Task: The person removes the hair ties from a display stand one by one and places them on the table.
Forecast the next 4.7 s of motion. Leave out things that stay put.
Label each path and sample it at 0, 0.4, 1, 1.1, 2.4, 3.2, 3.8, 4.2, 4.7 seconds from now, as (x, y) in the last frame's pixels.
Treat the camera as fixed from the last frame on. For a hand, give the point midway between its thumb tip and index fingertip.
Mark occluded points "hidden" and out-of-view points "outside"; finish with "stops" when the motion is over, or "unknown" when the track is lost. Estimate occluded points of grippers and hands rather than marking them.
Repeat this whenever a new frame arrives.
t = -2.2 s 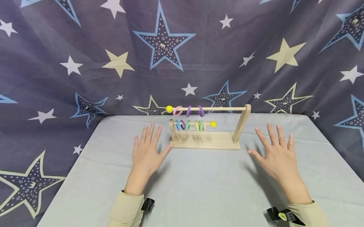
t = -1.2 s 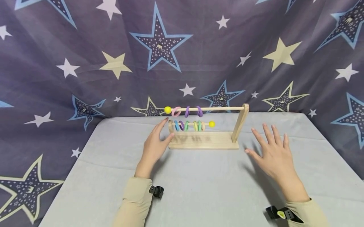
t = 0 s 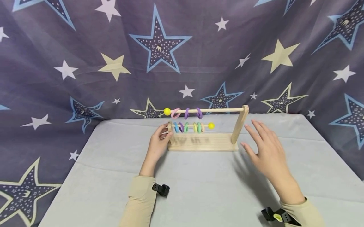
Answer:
peach hair tie: (202, 127) (202, 127) (202, 127) (202, 127) (202, 127) (208, 126) (212, 125) (215, 124) (216, 129)
right hand: (239, 133) (227, 132) (213, 132) (211, 132) (199, 131) (205, 130) (211, 128) (213, 128) (213, 132)

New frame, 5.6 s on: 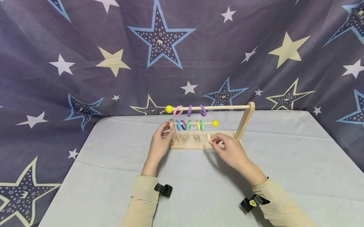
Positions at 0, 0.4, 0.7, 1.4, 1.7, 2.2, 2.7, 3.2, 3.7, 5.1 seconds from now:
peach hair tie: (209, 137) (199, 141) (192, 144) (179, 152) (179, 154) (177, 157) stops
right hand: (206, 141) (197, 144) (191, 148) (179, 154) (178, 155) (177, 156) (179, 154) (189, 145) (201, 137) (199, 130)

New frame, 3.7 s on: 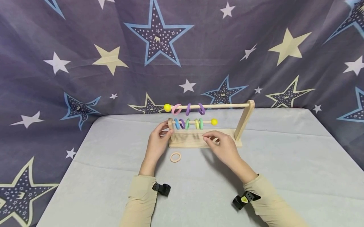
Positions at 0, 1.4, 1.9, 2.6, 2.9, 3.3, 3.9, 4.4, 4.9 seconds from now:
green hair tie: (201, 124) (201, 124) (202, 124) (208, 123) (210, 122) (212, 122) (214, 122) (216, 122) (218, 123)
right hand: (200, 136) (198, 129) (198, 128) (204, 127) (206, 127) (208, 127) (211, 127) (213, 127) (214, 129)

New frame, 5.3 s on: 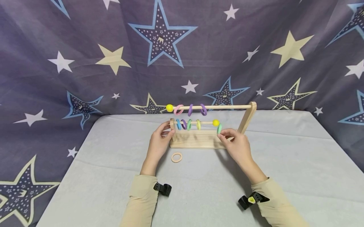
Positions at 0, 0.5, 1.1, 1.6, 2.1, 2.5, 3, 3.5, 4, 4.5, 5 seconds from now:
green hair tie: (220, 130) (214, 135) (204, 142) (200, 145) (197, 152) (195, 153) (193, 155) (191, 158) stops
right hand: (215, 134) (211, 139) (202, 147) (199, 150) (197, 156) (195, 156) (193, 158) (191, 158) (192, 152) (198, 141) (198, 134)

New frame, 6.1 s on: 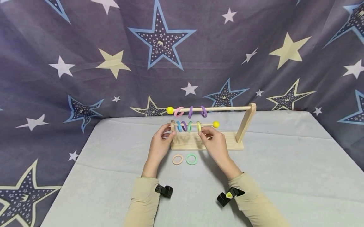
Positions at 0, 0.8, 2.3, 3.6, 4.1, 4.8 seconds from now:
yellow hair tie: (199, 127) (200, 127) (209, 127) (215, 125) (219, 125) (219, 133)
right hand: (196, 132) (197, 132) (204, 132) (213, 130) (216, 129) (218, 138)

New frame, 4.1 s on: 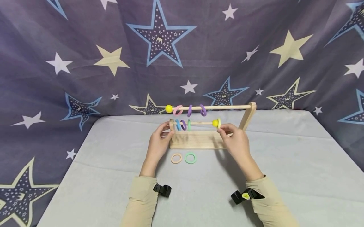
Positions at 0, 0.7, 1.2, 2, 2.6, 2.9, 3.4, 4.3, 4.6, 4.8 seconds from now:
yellow hair tie: (218, 124) (218, 132) (214, 136) (204, 151) (204, 154) (204, 155) (203, 157) stops
right hand: (215, 128) (217, 137) (212, 142) (204, 154) (205, 157) (205, 158) (204, 159) (204, 158) (203, 153) (202, 151)

